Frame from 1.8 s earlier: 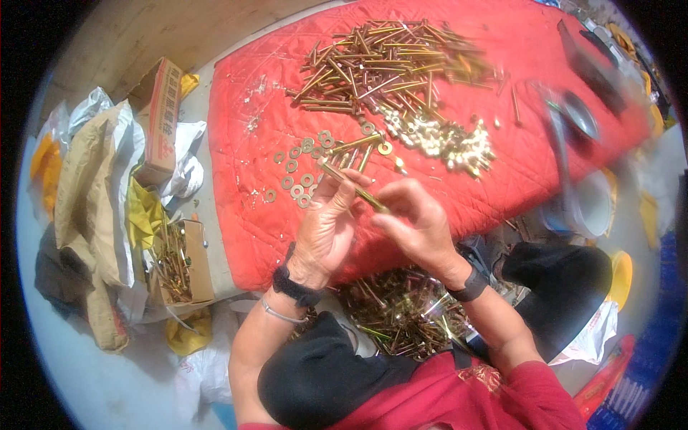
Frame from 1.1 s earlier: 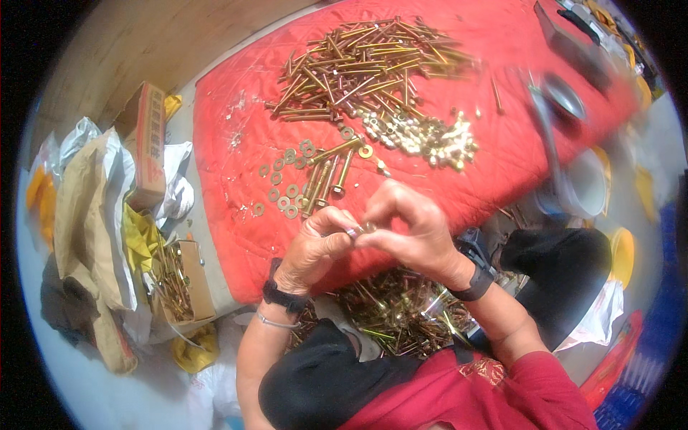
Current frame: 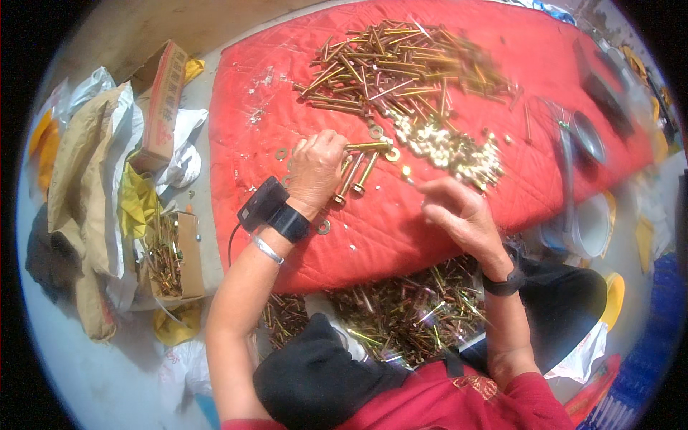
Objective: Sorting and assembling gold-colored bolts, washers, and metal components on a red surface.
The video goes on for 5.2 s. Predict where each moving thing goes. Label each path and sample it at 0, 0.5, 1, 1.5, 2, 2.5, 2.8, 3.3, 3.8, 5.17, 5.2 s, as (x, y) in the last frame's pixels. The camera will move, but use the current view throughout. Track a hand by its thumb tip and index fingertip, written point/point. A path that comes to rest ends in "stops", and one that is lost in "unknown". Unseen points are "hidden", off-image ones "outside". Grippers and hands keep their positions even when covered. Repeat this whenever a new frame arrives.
gold bolt: (363, 146) (351, 157) (376, 212) hidden hidden hidden hidden hidden hidden hidden hidden
gold bolt: (367, 172) (367, 172) (367, 172) (367, 172) (369, 151) (366, 165) (365, 197) (384, 220) (387, 220) hidden hidden
gold bolt: (349, 177) (349, 177) (349, 177) (349, 177) (349, 177) (349, 177) (349, 177) (349, 177) (349, 177) (387, 210) (389, 215)
left hand: (345, 153)/(343, 143) (353, 162)/(359, 152) (381, 226)/(382, 220) (398, 241)/(398, 238) (371, 175)/(364, 159) (349, 176)/(351, 163) (340, 189)/(354, 188) (371, 218)/(372, 217) (376, 217)/(375, 219) (358, 210)/(371, 209) (360, 214)/(372, 212)
right hand: (426, 210)/(422, 193) (421, 214)/(418, 193) (395, 225)/(386, 198) (401, 239)/(390, 216) (422, 216)/(419, 197) (424, 209)/(422, 192) (414, 206)/(416, 177) (400, 218)/(396, 186) (407, 221)/(407, 175) (417, 216)/(420, 180) (414, 219)/(418, 180)

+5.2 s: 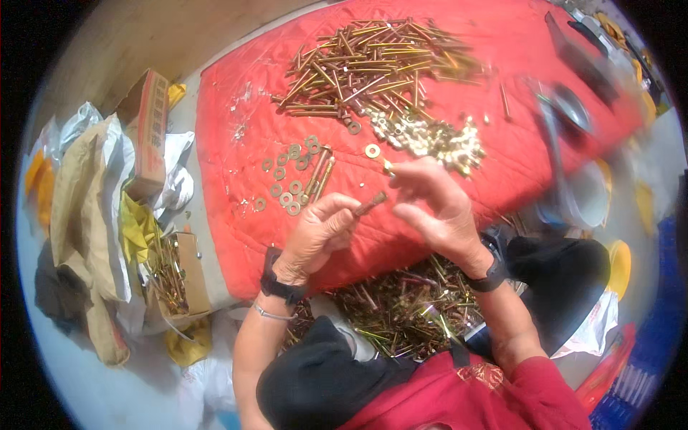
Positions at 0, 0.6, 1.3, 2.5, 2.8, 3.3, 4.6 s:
gold bolt: (367, 205) (375, 221) hidden hidden hidden hidden hidden
gold bolt: (324, 180) (324, 180) (323, 177) (371, 228) (394, 274) hidden hidden
gold bolt: (315, 175) (315, 175) (315, 175) (315, 175) (315, 175) (322, 169) (363, 229)
left hand: (344, 209)/(357, 206) (361, 220)/(363, 220) (326, 192)/(321, 188) (357, 227)/(362, 226) (377, 247)/(380, 247) (318, 188)/(309, 180) (375, 227)/(372, 218)
right hand: (397, 208)/(395, 169) (392, 209)/(379, 174) (403, 202)/(399, 183) (384, 219)/(370, 194) (397, 205)/(391, 167) (403, 195)/(399, 169) (380, 213)/(365, 189)

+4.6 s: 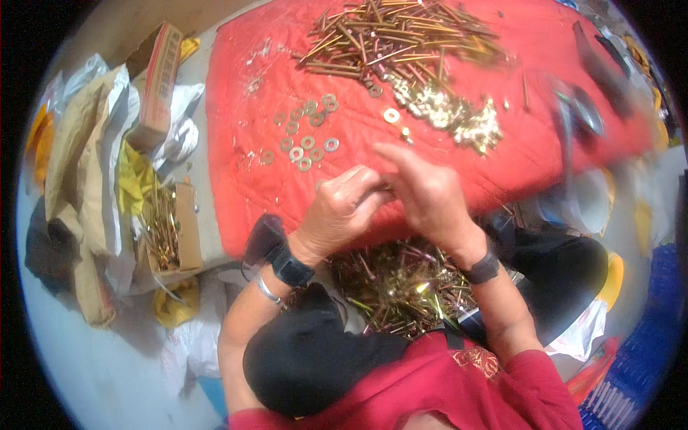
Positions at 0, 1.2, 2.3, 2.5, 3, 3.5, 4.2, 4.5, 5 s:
handful of gold bolts: hidden hidden hidden hidden (282, 317) (289, 320) (293, 322) (279, 339) (211, 253)
left hand: (385, 194)/(383, 184) (320, 310)/(289, 312) (305, 321)/(281, 308) (306, 321)/(281, 308) (306, 321)/(287, 313) (307, 319)/(296, 317) (311, 321)/(308, 324) (290, 330)/(295, 325) (248, 241)/(251, 227)
right hand: (392, 179)/(381, 153) (439, 158)/(438, 148) (451, 155)/(449, 141) (447, 155)/(445, 143) (452, 152)/(451, 141) (454, 148)/(454, 136) (444, 151)/(443, 143) (439, 160)/(438, 150) (416, 171)/(421, 161)

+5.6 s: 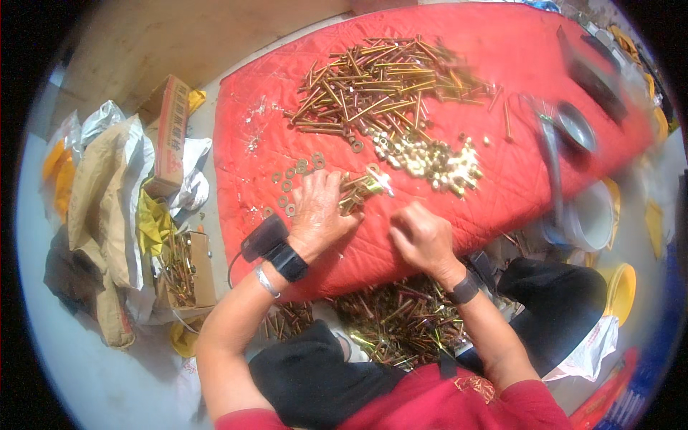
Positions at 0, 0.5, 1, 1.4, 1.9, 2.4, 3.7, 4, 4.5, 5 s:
handful of gold bolts: (359, 191) (339, 204) (328, 213) (329, 205) stops
gold bolt: hidden hidden hidden hidden (345, 222) (336, 192) (357, 258) (363, 257) hidden hidden
gold bolt: hidden hidden hidden hidden hidden hidden (348, 236) (348, 236) (350, 235) (329, 221)
left hand: (357, 214)/(342, 176) (350, 241)/(316, 198) (336, 245)/(298, 208) (320, 220)/(297, 191) (355, 227)/(356, 201) (320, 193)/(343, 191) (351, 254)/(355, 261) (350, 255)/(354, 262) (348, 251)/(345, 245) (322, 235)/(327, 231)
right hand: (395, 230)/(400, 222) (372, 217)/(372, 199) (373, 210)/(376, 204) (398, 187)/(400, 179) (362, 205)/(360, 197) (338, 233)/(338, 229) (369, 241)/(356, 211) (365, 243)/(360, 213) (390, 219)/(390, 203) (374, 234)/(368, 220)

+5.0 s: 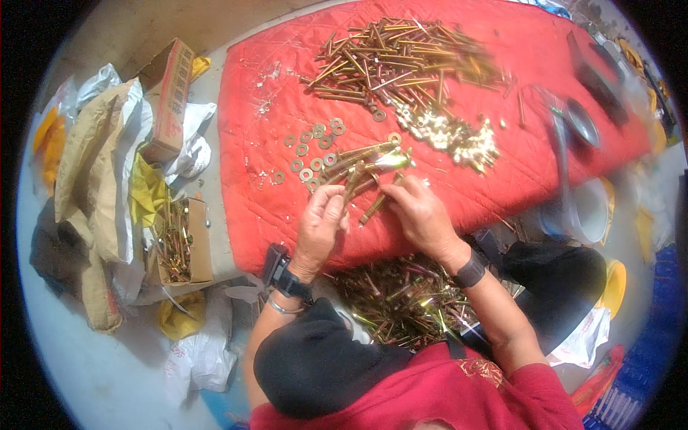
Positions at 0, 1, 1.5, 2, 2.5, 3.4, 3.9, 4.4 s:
gold bolt: (350, 187) (385, 241) hidden hidden hidden hidden hidden hidden
gold bolt: (377, 202) (377, 202) (379, 193) (378, 203) (376, 216) hidden hidden hidden
gold bolt: (353, 194) (353, 194) (353, 194) (353, 194) (353, 194) (356, 210) (361, 217) hidden
left hand: (340, 202)/(345, 199) (375, 240)/(376, 244) (363, 214)/(358, 207) (369, 210)/(364, 196) (379, 221)/(383, 215) (370, 215)/(364, 200) (369, 223)/(371, 207) (360, 202)/(353, 184)
right hand: (393, 205)/(389, 190) (397, 220)/(384, 201) (421, 192)/(420, 181) (388, 217)/(383, 200) (401, 200)/(396, 181) (374, 207)/(371, 195) (373, 223)/(369, 202) (421, 183)/(421, 170)

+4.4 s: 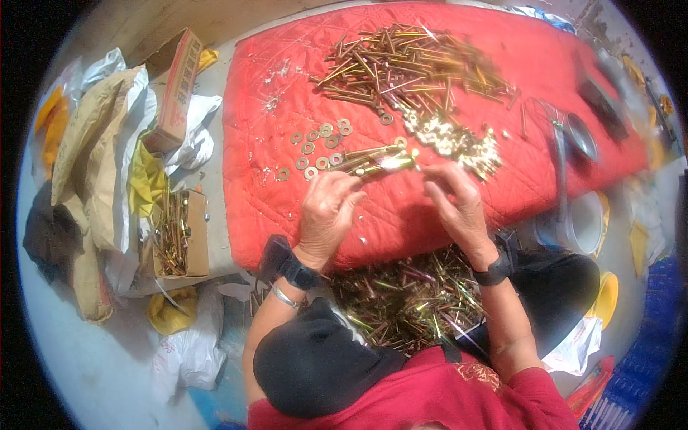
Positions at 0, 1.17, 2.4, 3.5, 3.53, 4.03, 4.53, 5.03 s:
gold bolt: (365, 178) (357, 206) (403, 274) hidden hidden hidden hidden hidden
gold bolt: hidden (384, 169) (384, 169) (362, 191) (363, 191) (385, 217) (395, 217) (394, 220)
left hand: (365, 202)/(360, 184) (348, 209)/(360, 209) (393, 235)/(400, 227) (352, 204)/(366, 192) (353, 206)/(366, 194) (376, 221)/(386, 213) (378, 223)/(384, 214) (381, 227)/(383, 219)
right hand: (427, 186)/(427, 174) (396, 210)/(391, 189) (415, 180)/(412, 164) (395, 209)/(389, 199) (401, 203)/(395, 193) (405, 211)/(391, 192) (406, 210)/(399, 181) (403, 213)/(395, 190)

